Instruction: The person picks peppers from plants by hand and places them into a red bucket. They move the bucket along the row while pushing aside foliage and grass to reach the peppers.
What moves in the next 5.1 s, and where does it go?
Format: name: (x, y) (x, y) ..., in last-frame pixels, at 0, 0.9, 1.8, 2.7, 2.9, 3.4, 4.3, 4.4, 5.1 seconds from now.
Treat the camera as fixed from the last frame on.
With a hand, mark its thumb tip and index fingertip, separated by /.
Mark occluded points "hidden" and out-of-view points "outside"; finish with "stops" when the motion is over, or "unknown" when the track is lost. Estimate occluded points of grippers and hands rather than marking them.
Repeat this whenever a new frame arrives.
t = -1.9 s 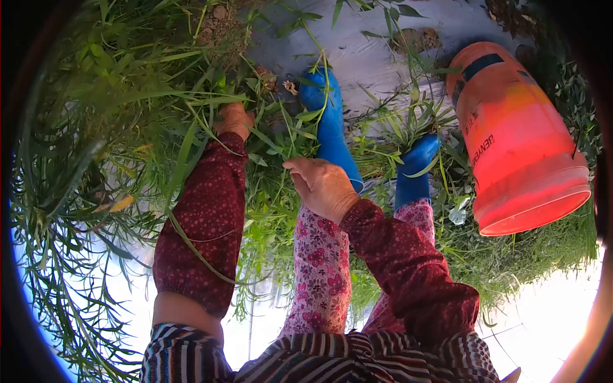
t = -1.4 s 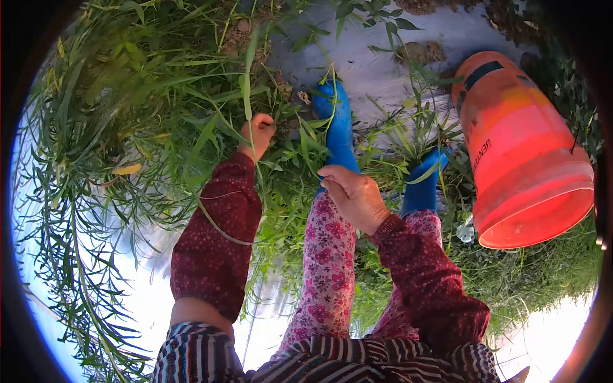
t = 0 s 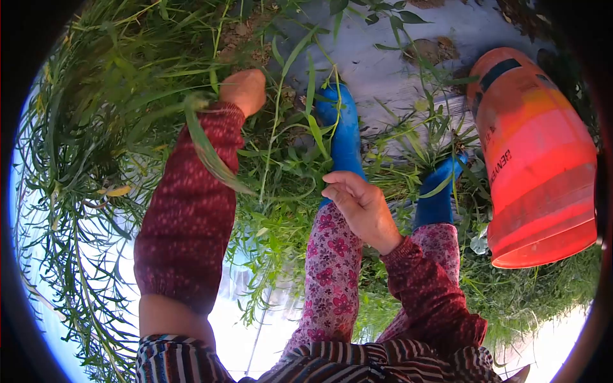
handful of green peppers: hidden (261, 129) hidden (311, 156) (418, 247) hidden hidden hidden hidden
left hand: (256, 90)/(255, 89) (259, 137)/(258, 130) (278, 125)/(272, 122) (319, 169)/(320, 150) (419, 258)/(424, 237) (356, 152)/(351, 144) (191, 193)/(190, 186) (192, 192)/(192, 185) (236, 161)/(236, 148)
right hand: (333, 191)/(330, 179) (338, 193)/(332, 181) (343, 195)/(338, 184) (357, 207)/(352, 187) (428, 260)/(413, 213) (509, 300)/(494, 273) (388, 250)/(378, 229) (381, 242)/(374, 221) (316, 229)/(314, 215)

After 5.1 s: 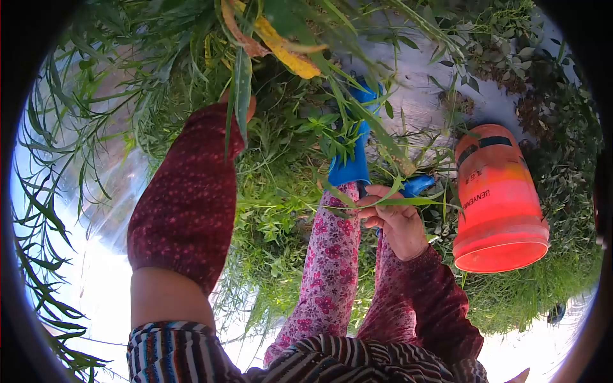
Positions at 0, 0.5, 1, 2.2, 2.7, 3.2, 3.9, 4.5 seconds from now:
left hand: (236, 104)/(241, 90) (242, 151)/(255, 130) (303, 153)/(309, 142) (315, 97)/(311, 79) (299, 104)/(290, 95) (520, 288)/(533, 270) (466, 14)/(460, 13) (484, 6)/(484, 15)
right hand: (381, 204)/(370, 190) (355, 158)/(346, 150) (324, 126)/(321, 116) (301, 143)/(303, 125) (378, 202)/(376, 179) (418, 269)/(421, 251) (469, 190)/(471, 174) (481, 77)/(468, 67)

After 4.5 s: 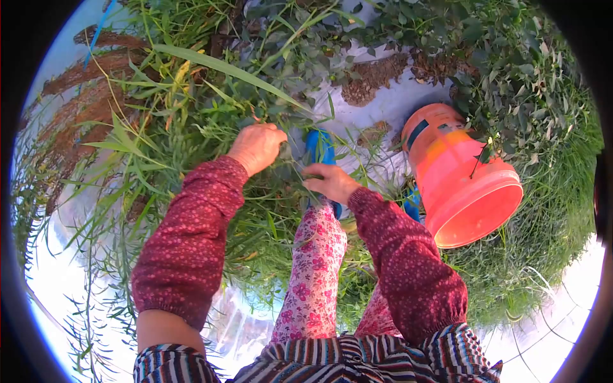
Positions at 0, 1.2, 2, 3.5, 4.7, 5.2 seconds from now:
left hand: (272, 143)/(280, 141) (296, 78)/(286, 59) (268, 133)/(273, 127) (303, 98)/(303, 93) (270, 122)/(274, 119) (286, 143)/(295, 137)
right hand: (306, 183)/(306, 173) (353, 190)/(347, 165) (366, 114)/(360, 114) (341, 121)/(334, 129) (305, 153)/(298, 147) (372, 132)/(372, 133)

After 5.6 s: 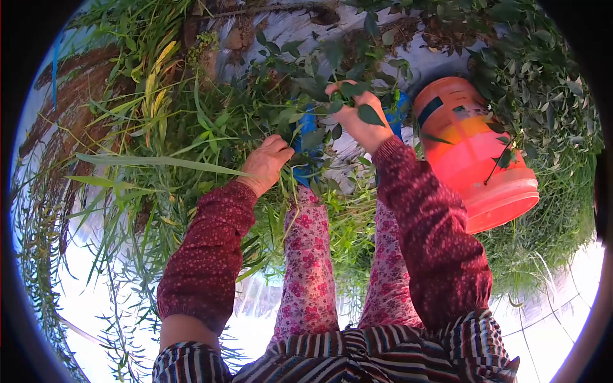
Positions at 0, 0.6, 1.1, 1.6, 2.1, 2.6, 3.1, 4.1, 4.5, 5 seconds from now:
handful of green peppers: hidden hidden hidden hidden hidden hidden (307, 112) (319, 109) (305, 104) (367, 135)
left hand: (276, 162)/(291, 151) (246, 79)/(238, 70) (258, 92)/(258, 79) (260, 90)/(258, 74) (254, 105)/(257, 91) (265, 107)/(268, 99) (263, 114)/(264, 108) (277, 117)/(280, 111) (280, 115)/(283, 110) (289, 104)/(288, 109)
right hand: (331, 110)/(330, 99) (309, 139)/(305, 119) (354, 80)/(356, 75) (301, 114)/(294, 117) (266, 89)/(270, 87) (283, 101)/(286, 92) (303, 89)/(305, 85) (292, 108)/(300, 99) (283, 105)/(289, 98) (351, 130)/(355, 116)

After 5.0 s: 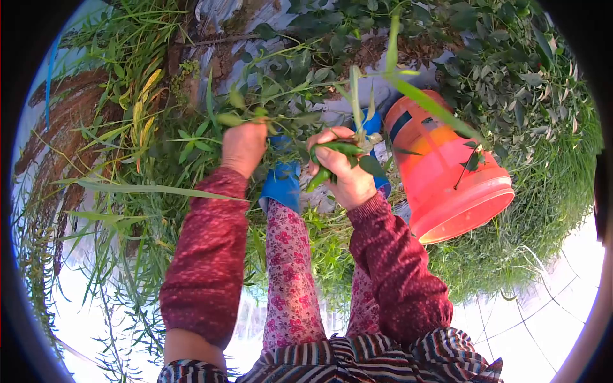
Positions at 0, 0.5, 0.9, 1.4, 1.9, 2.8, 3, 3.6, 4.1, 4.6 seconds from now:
handful of green peppers: (333, 156) (338, 184) (341, 200) (341, 209) (388, 221) (483, 246) (492, 235) hidden hidden hidden
left hand: (265, 131)/(264, 135) (341, 183)/(329, 171) (339, 203)/(336, 197) (345, 202)/(341, 197) (342, 209)/(339, 206) (236, 140)/(224, 117) (253, 167)/(244, 143) (245, 137)/(244, 117) (319, 85)/(304, 72) (222, 153)/(228, 133)
right hand: (318, 153)/(321, 139) (318, 203)/(316, 172) (335, 222)/(333, 193) (337, 219)/(344, 185) (336, 224)/(334, 204) (483, 253)/(482, 224) (496, 231)/(502, 213) (432, 217)/(440, 199) (366, 223)/(365, 210) (379, 200)/(375, 189)

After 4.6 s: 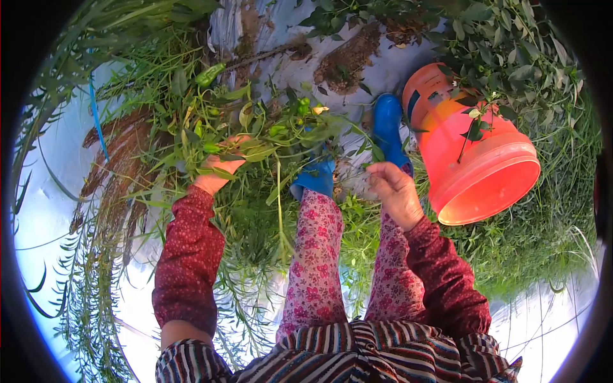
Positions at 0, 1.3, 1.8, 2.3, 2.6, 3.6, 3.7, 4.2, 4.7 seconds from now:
handful of green peppers: hidden (346, 135) (364, 140) (383, 147) (398, 152) (457, 174) (425, 156) (377, 101) hidden
left hand: (245, 160)/(247, 144) (259, 178)/(275, 178) (267, 173)/(268, 173) (235, 138)/(238, 137) (301, 126)/(296, 87) (314, 74)/(307, 67) (303, 15)/(303, 7) (363, 1)/outside (420, 9)/(414, 10)
right hand: (372, 181)/(368, 171) (334, 144)/(322, 130) (315, 181)/(319, 167) (384, 238)/(363, 218) (379, 163)/(371, 154) (443, 209)/(417, 195) (411, 181)/(386, 155) (365, 102)/(354, 91) outside

